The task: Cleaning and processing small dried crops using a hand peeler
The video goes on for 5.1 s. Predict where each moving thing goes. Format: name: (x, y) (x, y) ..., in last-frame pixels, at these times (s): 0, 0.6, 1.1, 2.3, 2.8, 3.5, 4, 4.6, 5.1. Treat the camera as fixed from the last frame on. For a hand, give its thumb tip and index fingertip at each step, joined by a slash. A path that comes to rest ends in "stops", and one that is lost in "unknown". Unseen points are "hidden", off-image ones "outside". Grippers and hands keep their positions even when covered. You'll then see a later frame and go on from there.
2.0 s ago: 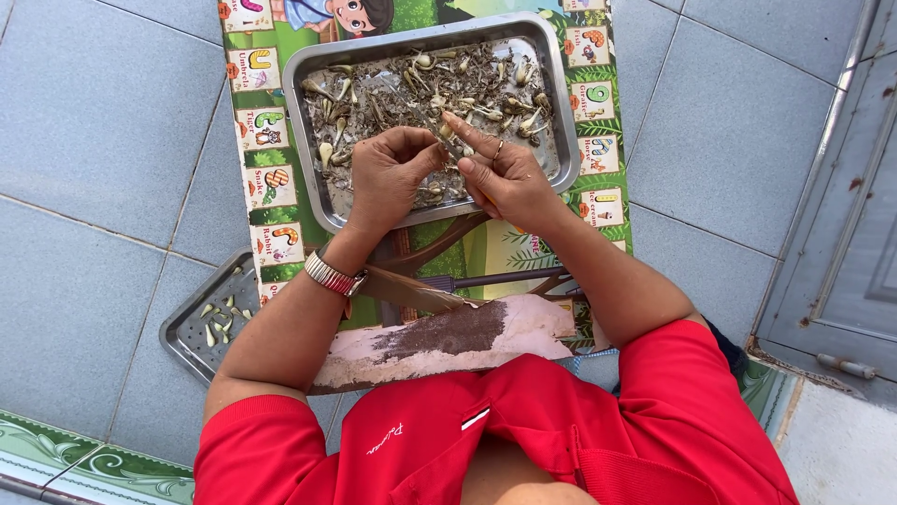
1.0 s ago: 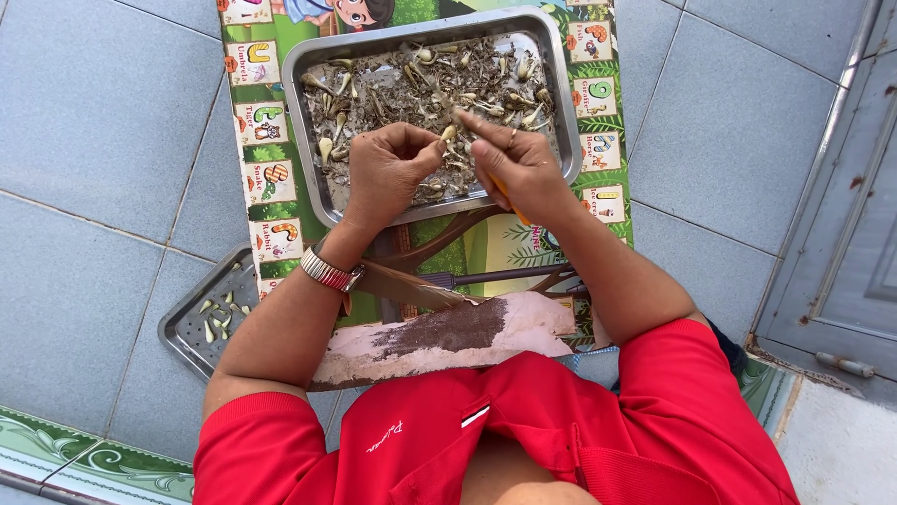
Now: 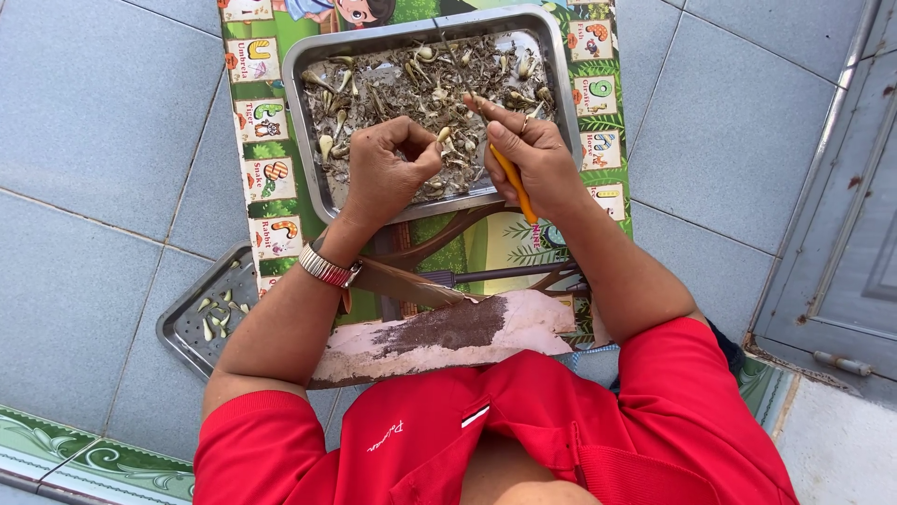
orange-handled knife: (488, 137) (463, 161) (462, 163) (465, 164) (463, 166) (468, 163) (464, 162) (485, 137) (480, 153)
right hand: (493, 127)/(470, 96) (463, 160)/(448, 112) (463, 161)/(447, 114) (469, 154)/(449, 120) (465, 156)/(447, 120) (470, 150)/(448, 119) (467, 154)/(448, 121) (488, 130)/(471, 94) (477, 149)/(469, 89)

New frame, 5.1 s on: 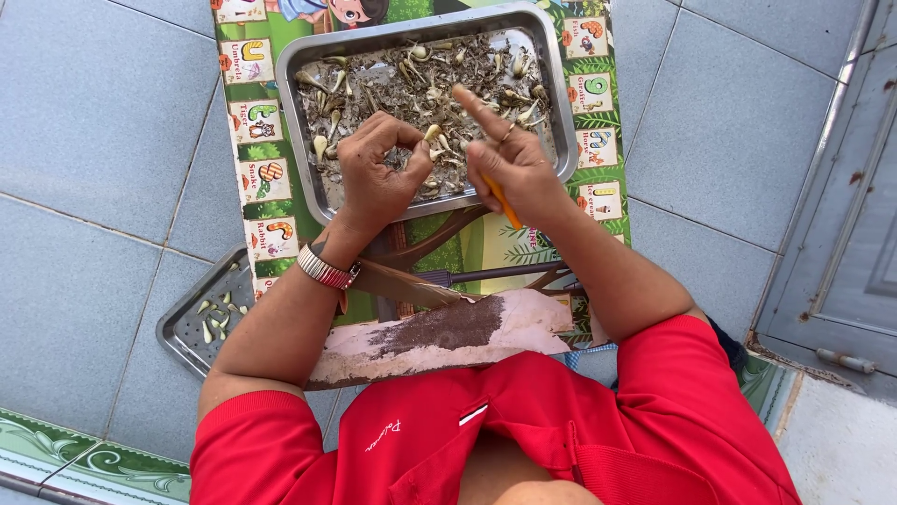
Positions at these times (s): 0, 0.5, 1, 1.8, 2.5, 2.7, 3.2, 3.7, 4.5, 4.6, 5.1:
orange-handled knife: (474, 151) (453, 164) (454, 166) (466, 153) (456, 162) (465, 150) (464, 161) (473, 146) (469, 149) (480, 139) (475, 146)
right hand: (471, 148)/(462, 87) (451, 168)/(432, 122) (455, 162)/(438, 119) (467, 143)/(445, 114) (459, 152)/(438, 117) (471, 137)/(448, 108) (465, 150)/(442, 116) (476, 133)/(455, 97) (474, 136)/(452, 106) (485, 128)/(467, 90) (478, 135)/(460, 98)

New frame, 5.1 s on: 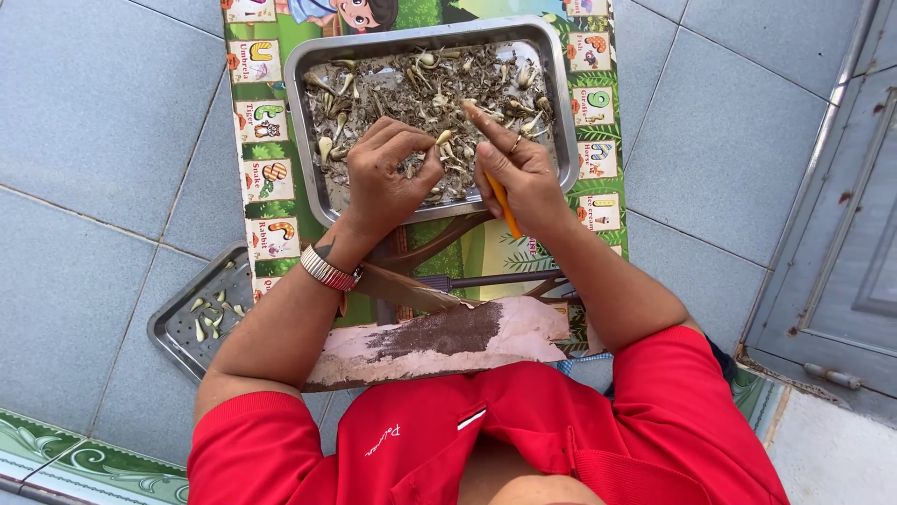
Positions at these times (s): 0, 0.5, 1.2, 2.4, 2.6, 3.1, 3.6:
orange-handled knife: (481, 157) (458, 172) (480, 147) (460, 172) (497, 140) (492, 140) (484, 152)
right hand: (485, 147)/(468, 109) (463, 169)/(449, 125) (491, 149)/(466, 115) (467, 163)/(447, 126) (506, 130)/(480, 99) (497, 136)/(479, 99) (487, 149)/(473, 101)

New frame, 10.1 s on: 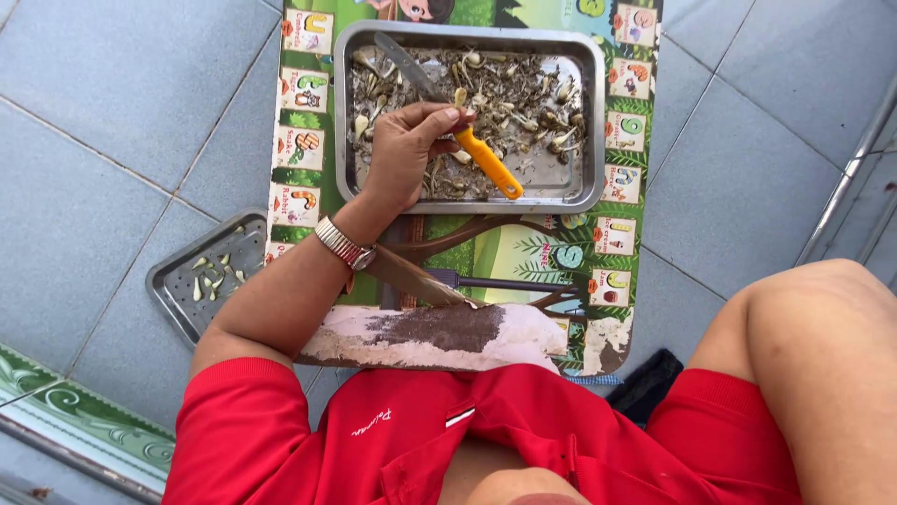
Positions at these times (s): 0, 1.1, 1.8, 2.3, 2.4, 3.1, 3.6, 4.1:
orange-handled knife: (454, 122) (513, 116) (485, 160) (499, 147) (488, 153) (525, 133) (489, 163) (506, 156)
small pale garlic-like bulb: (460, 97) (455, 99) (469, 117) stops
left hand: (457, 112)/(460, 108) (452, 115)/(460, 120) (459, 132)/(466, 131) stops

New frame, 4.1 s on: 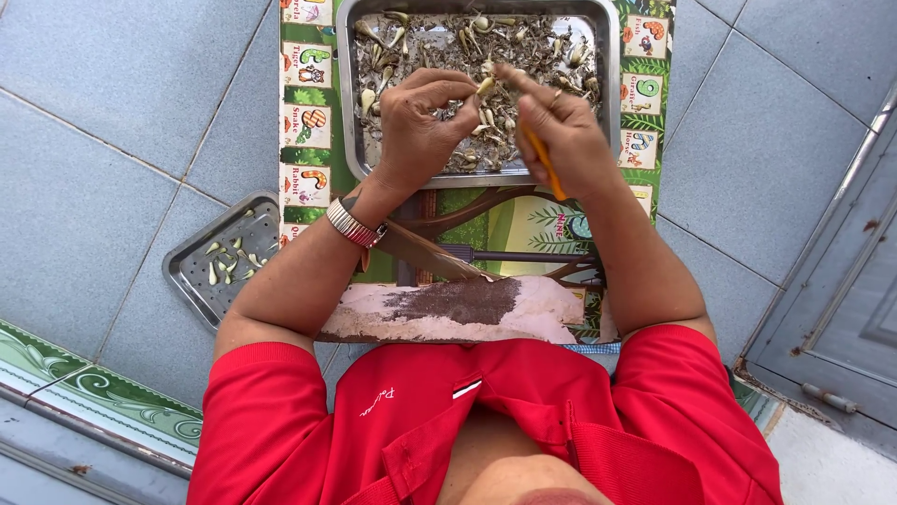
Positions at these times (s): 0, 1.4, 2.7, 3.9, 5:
orange-handled knife: (521, 119) (520, 113) (503, 135) (503, 135) (535, 105)
right hand: (522, 108)/(502, 69) (524, 104)/(509, 58) (512, 119)/(499, 65) (507, 123)/(494, 68) (534, 98)/(518, 58)

